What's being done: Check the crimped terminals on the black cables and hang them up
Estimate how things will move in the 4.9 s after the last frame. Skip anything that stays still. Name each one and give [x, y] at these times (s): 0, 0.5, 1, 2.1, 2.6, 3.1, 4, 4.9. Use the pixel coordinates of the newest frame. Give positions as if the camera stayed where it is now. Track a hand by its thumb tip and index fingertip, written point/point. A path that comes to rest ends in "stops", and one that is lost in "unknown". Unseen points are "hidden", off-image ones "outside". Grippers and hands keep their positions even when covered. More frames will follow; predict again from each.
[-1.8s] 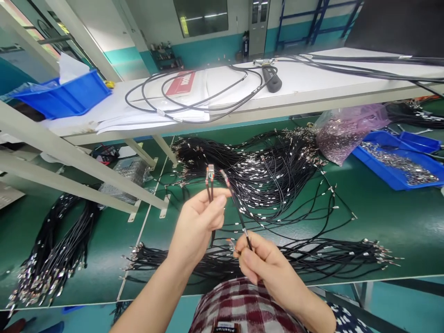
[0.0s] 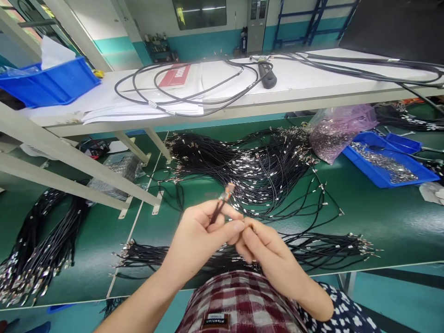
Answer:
black cable with crimped terminals: [234, 229] [230, 237] hidden hidden hidden hidden hidden hidden
black cable with crimped terminals: hidden hidden hidden [284, 203] [238, 218] [237, 230] [244, 223] [248, 220]
left hand: [242, 219]/[237, 222] [96, 221]/[103, 238] [174, 227]/[171, 230] [214, 243]/[218, 250] [235, 193]/[244, 196] [232, 188]/[233, 200] [241, 193]/[234, 216] [250, 203]/[243, 216]
right hand: [243, 225]/[235, 248] [428, 202]/[388, 214] [332, 214]/[329, 217] [288, 190]/[283, 192] [244, 226]/[230, 231] [241, 226]/[232, 232] [241, 220]/[234, 230] [245, 217]/[239, 230]

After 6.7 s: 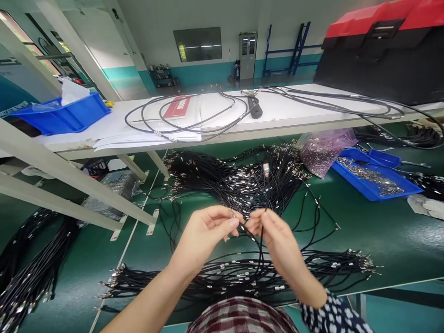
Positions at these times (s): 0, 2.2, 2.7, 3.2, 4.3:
black cable with crimped terminals: [260, 246] outside hidden hidden hidden
black cable with crimped terminals: hidden hidden [256, 243] [253, 230] [230, 231]
left hand: [241, 219]/[238, 220] outside [251, 258]/[250, 261] [228, 269]/[224, 269] [225, 203]/[222, 224]

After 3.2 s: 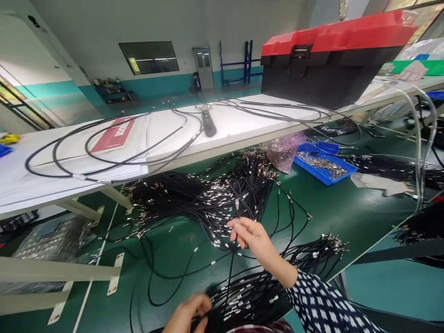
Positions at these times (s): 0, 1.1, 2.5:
black cable with crimped terminals: [232, 259] [199, 285] [203, 278]
left hand: [215, 314]/[212, 313] [188, 250]/[188, 279] [202, 267]/[207, 274]
right hand: [234, 222]/[228, 226] [195, 286]/[191, 294] [201, 286]/[202, 293]

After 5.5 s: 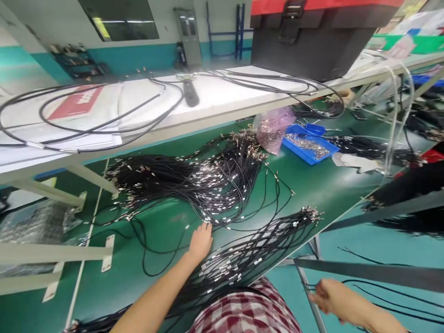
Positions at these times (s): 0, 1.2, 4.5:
black cable with crimped terminals: [207, 225] [201, 252] hidden
left hand: [219, 237]/[217, 230] [189, 225]/[191, 237] unknown

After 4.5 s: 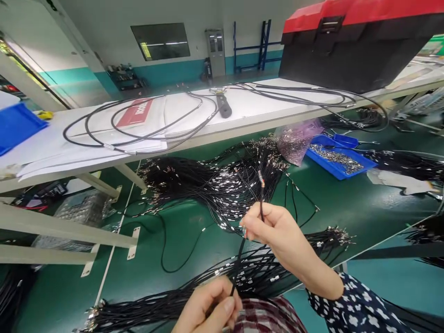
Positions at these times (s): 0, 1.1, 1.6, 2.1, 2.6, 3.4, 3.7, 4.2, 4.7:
black cable with crimped terminals: [242, 246] [239, 242] [242, 243] [242, 242] [241, 243] [241, 246] [238, 239] [235, 241] [232, 239]
right hand: [240, 219]/[246, 230] [225, 246]/[240, 262] [224, 252]/[239, 267] [225, 248]/[239, 264] [225, 250]/[238, 267] [225, 252]/[239, 270] [226, 243]/[229, 259] [219, 250]/[218, 261] [226, 249]/[229, 258]

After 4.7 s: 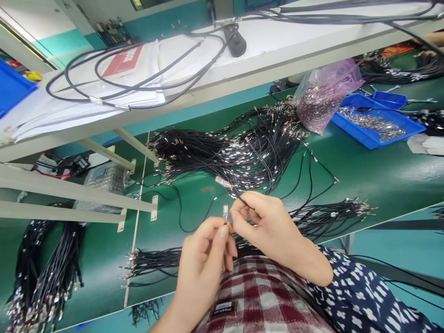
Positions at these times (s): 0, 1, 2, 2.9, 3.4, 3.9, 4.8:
black cable with crimped terminals: [244, 205] [246, 209] [241, 207] [244, 212] [245, 213] [244, 209] [229, 217]
left hand: [228, 227]/[234, 238] [229, 234]/[237, 235] [228, 229]/[234, 246] [228, 228]/[235, 246] [231, 233]/[230, 237] [225, 231]/[225, 231] [209, 214]/[209, 213]
right hand: [238, 215]/[241, 224] [236, 219]/[233, 225] [227, 213]/[241, 231] [226, 216]/[247, 232] [227, 218]/[247, 234] [227, 216]/[243, 230] [227, 218]/[224, 242]

